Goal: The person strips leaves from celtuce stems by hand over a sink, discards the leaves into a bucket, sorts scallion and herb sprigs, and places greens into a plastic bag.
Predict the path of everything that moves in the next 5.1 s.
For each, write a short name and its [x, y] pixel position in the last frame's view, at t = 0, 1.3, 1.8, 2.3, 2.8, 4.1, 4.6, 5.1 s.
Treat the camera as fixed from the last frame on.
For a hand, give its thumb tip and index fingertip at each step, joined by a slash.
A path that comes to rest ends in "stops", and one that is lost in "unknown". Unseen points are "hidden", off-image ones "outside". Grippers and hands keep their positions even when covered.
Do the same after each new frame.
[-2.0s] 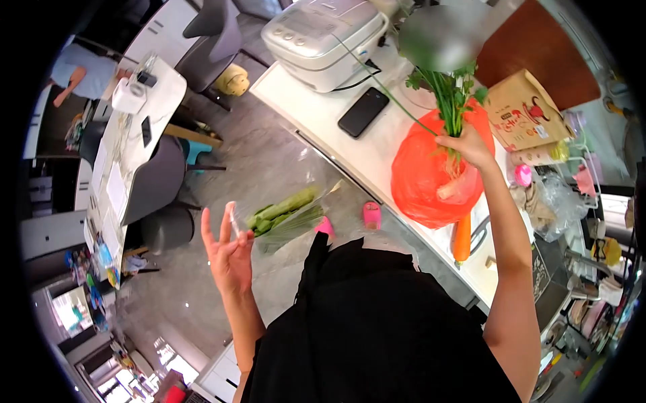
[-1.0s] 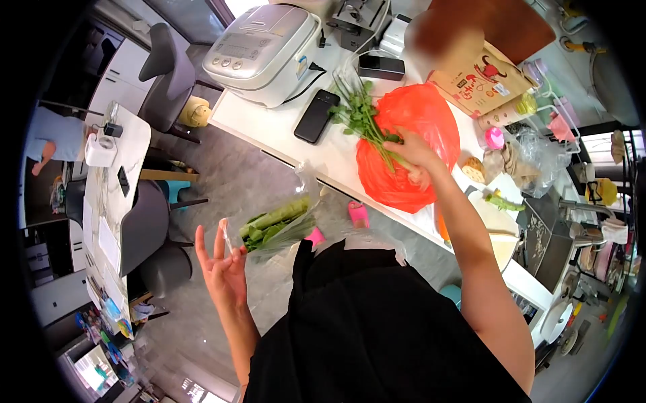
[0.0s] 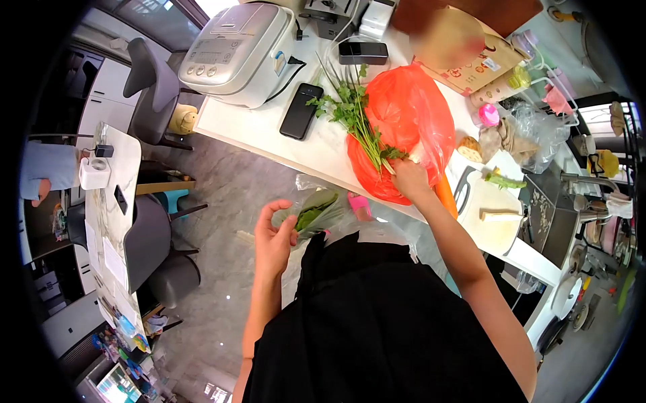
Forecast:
bunch of scallions and cilantro: [357, 123] [379, 125] stops
clear plastic bag of greens: [313, 214] [347, 196] [342, 196] [342, 196] [342, 196] [338, 192] stops
left hand: [293, 216]/[289, 204] [396, 190]/[390, 191] [387, 187]/[386, 190] [384, 188]/[384, 190] [382, 184]/[382, 188] [379, 189]/[382, 194] [379, 189]/[380, 187] [379, 187]/[381, 188]
right hand: [394, 174]/[400, 168] [391, 180]/[392, 184] [393, 180]/[397, 183] [391, 183]/[395, 184] [388, 183]/[390, 185] [384, 181]/[384, 184] [388, 180]/[387, 181] [385, 187]/[385, 188]

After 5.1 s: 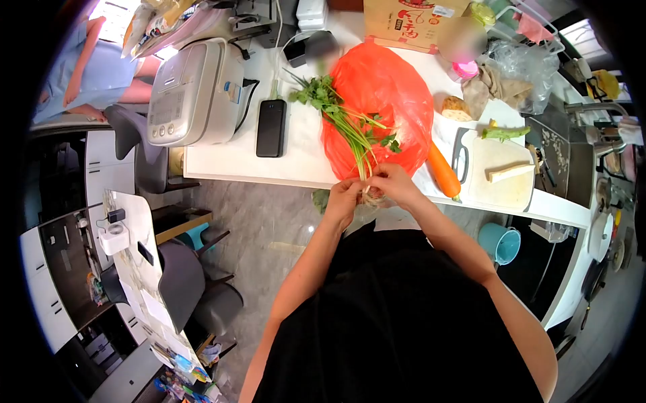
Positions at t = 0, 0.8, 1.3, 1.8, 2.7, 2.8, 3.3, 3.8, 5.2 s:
bunch of scallions and cilantro: [341, 123] [347, 132] [342, 134] [332, 132] [329, 129] [331, 129] [329, 128] [315, 134] [325, 144]
clear plastic bag of greens: [321, 200] [381, 210] [371, 210] [321, 206] [363, 213] [363, 213] [318, 205] [308, 207] [301, 214]
single scallion: hidden [541, 160] [507, 160] stops
single scallion: hidden hidden hidden hidden [402, 157] [466, 163] [508, 153] stops
left hand: [363, 182]/[366, 182] [362, 182]/[361, 181] [360, 186]/[362, 182] [363, 191]/[362, 186] [355, 180]/[354, 182] [356, 180]/[353, 181] [354, 177]/[356, 182] [350, 186]/[349, 181] [344, 191]/[348, 191]
right hand: [368, 180]/[370, 181] [543, 184]/[540, 184] [474, 169]/[474, 165] [364, 183]/[368, 181] [411, 184]/[412, 184] [461, 183]/[461, 184] [442, 149]/[442, 143] [332, 141]/[350, 140] [344, 178]/[347, 166]

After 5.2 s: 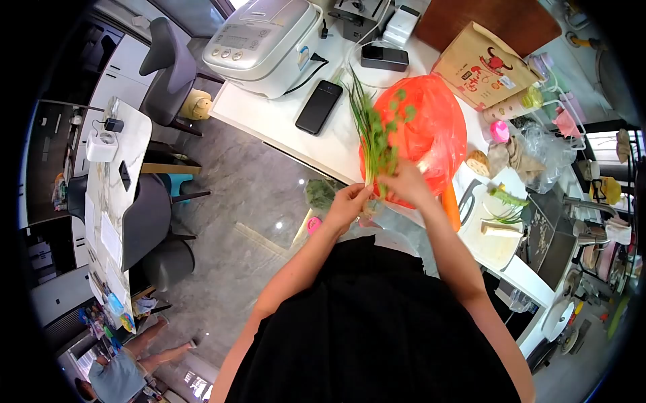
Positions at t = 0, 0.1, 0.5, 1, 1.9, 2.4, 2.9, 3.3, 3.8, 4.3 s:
bunch of scallions and cilantro: [373, 141] [372, 147] [378, 155] [415, 196] [271, 246] [273, 248] [262, 260] [255, 253] [271, 247] [269, 244]
clear plastic bag of greens: [321, 194] [322, 195] [325, 194] [290, 218] [240, 256] [258, 250] [239, 259] [246, 243] [271, 246] [273, 243]
left hand: [371, 189]/[373, 191] [371, 189]/[373, 192] [369, 207]/[367, 200] [272, 224]/[266, 221] [228, 273]/[224, 254] [235, 291]/[229, 260] [205, 308]/[197, 271] [207, 297]/[202, 263] [207, 281]/[204, 240] [210, 282]/[208, 242]
right hand: [379, 176]/[383, 169] [368, 195]/[370, 185] [367, 159]/[368, 153] [414, 200]/[435, 204] [260, 263]/[263, 261] [249, 266]/[248, 267] [235, 263]/[237, 260] [273, 239]/[273, 224] [325, 237]/[326, 231] [353, 243]/[346, 229]

